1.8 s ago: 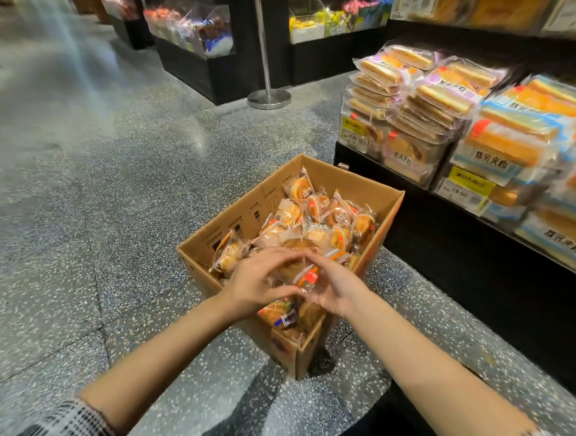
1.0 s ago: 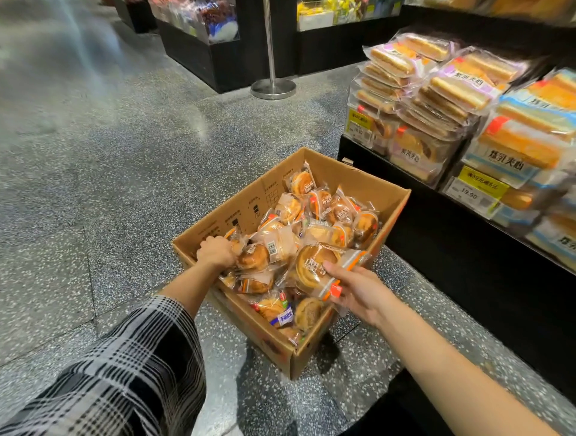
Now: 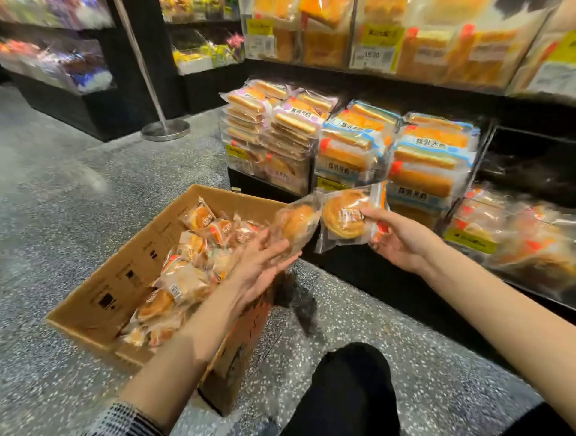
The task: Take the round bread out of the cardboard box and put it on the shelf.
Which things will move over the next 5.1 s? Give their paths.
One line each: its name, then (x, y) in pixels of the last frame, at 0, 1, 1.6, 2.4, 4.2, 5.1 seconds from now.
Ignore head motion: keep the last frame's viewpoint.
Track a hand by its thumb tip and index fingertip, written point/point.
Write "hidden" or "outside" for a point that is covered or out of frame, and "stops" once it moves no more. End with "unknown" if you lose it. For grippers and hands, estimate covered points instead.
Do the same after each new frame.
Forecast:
wrapped round bread: (347, 214) outside outside outside outside outside
wrapped round bread: (297, 223) (541, 175) (543, 170) (540, 185) (497, 197) (486, 200)
left hand: (293, 237)/(288, 219) (534, 173)/(507, 168) (551, 184)/(522, 160) (545, 182)/(512, 167) (523, 237)/(510, 232) (374, 242)/(382, 244)
right hand: (358, 213)/(354, 211) outside outside outside outside (440, 212)/(427, 206)

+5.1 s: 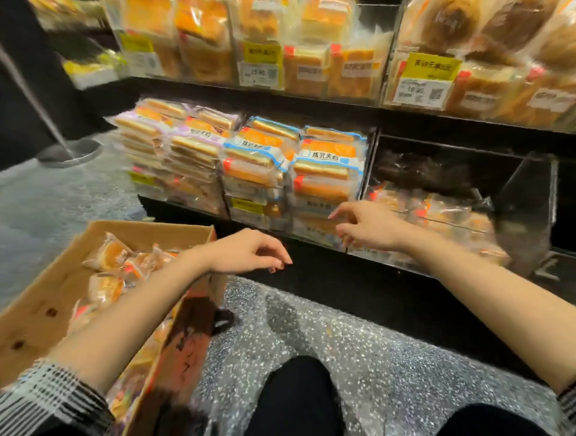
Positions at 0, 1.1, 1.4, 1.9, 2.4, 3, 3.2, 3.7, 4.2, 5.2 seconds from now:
wrapped round bread: hidden (112, 332) (108, 326) (143, 323) (192, 298) (184, 303) (181, 291) (263, 241) (335, 247) (455, 181)
wrapped round bread: hidden hidden hidden hidden (58, 373) (61, 353) (69, 332) (199, 283) (298, 275) (390, 184)
left hand: (282, 264)/(291, 264) (119, 373)/(97, 320) (102, 341)/(89, 317) (109, 305)/(129, 305) (87, 377)/(75, 360) (57, 361)/(53, 341) (83, 335)/(79, 305) (225, 329)/(219, 270) (302, 303)/(285, 251) (365, 186)/(358, 177)
right hand: (339, 224)/(329, 219) (157, 342)/(133, 324) (154, 335)/(136, 320) (129, 325)/(141, 291) (176, 310)/(186, 285) (164, 312)/(179, 289) (167, 296)/(177, 290) (260, 236)/(246, 235) (344, 237)/(322, 239) (452, 172)/(447, 180)

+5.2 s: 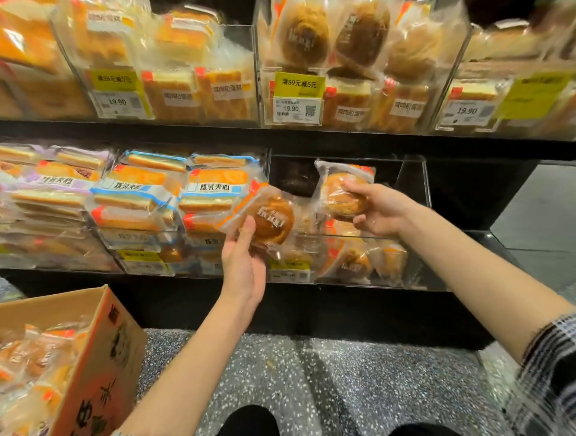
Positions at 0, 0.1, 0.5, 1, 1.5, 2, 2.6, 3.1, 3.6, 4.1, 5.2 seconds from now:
wrapped round bread: (344, 193) (332, 184) (298, 189) stops
wrapped round bread: (268, 218) (263, 210) (229, 189) (240, 197) (313, 208) (355, 196) (346, 194) (344, 192) (350, 193) stops
left hand: (251, 219)/(249, 206) (241, 212)/(245, 205) (209, 195)/(225, 189) (219, 202)/(223, 197) (301, 216)/(293, 203) (311, 217)/(313, 207) (322, 216)/(312, 199) (312, 218)/(312, 208) (176, 336)/(193, 327) outside outside
right hand: (340, 185)/(337, 194) (330, 188)/(329, 190) (296, 186)/(307, 170) (304, 190)/(329, 170) (313, 218)/(316, 204) (356, 199)/(359, 200) (346, 193)/(363, 186) (346, 199)/(354, 189) (208, 277)/(209, 281) outside outside

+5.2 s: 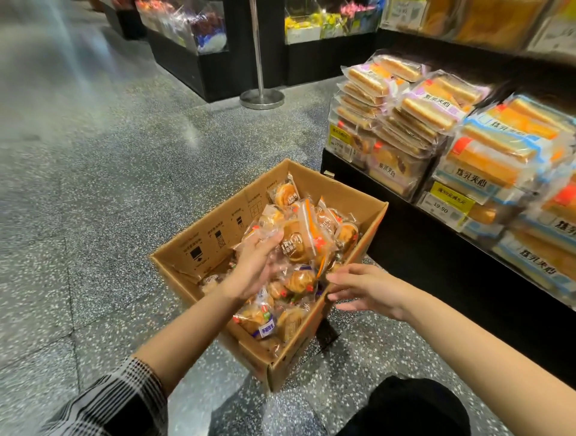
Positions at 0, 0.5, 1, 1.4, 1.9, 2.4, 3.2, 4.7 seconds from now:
wrapped round bread: (299, 238) (360, 261) (375, 265) (394, 267) (506, 280) outside outside outside
wrapped round bread: hidden (304, 247) (305, 245) (316, 238) (414, 236) outside outside outside
left hand: (283, 232)/(289, 230) (307, 258)/(309, 259) (329, 250)/(314, 248) (305, 234)/(304, 238) (385, 205)/(387, 196) outside outside outside
right hand: (326, 280)/(325, 278) (348, 255)/(356, 250) (365, 258)/(371, 256) (383, 261)/(390, 260) (517, 260)/(492, 277) outside outside outside

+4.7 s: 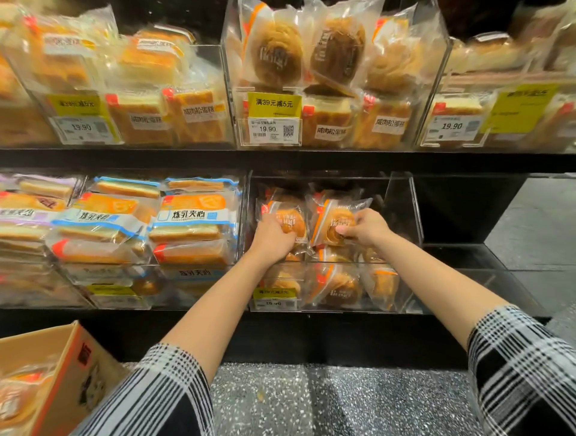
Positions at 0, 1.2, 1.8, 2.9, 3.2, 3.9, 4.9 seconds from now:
wrapped round bread: (286, 218) (271, 245) stops
wrapped round bread: (337, 225) (335, 242) stops
wrapped round bread: (6, 404) (6, 404) (6, 404) (6, 404) (6, 404) (6, 404) outside
open cardboard box: (49, 382) (49, 382) outside outside stops
left hand: (291, 233)/(279, 224) (80, 390)/(97, 377) outside outside outside outside outside
right hand: (332, 229)/(341, 228) (96, 346)/(100, 347) outside outside outside outside outside

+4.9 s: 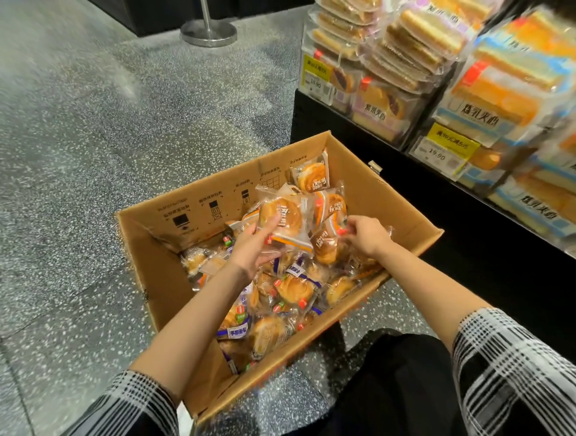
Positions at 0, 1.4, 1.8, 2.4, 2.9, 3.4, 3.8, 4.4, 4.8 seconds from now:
wrapped round bread: (282, 216) outside outside outside hidden hidden outside outside outside
wrapped round bread: (329, 243) outside outside outside stops
left hand: (282, 215)/(274, 218) outside outside outside outside outside outside outside outside
right hand: (340, 236)/(349, 234) outside outside outside outside outside outside outside outside

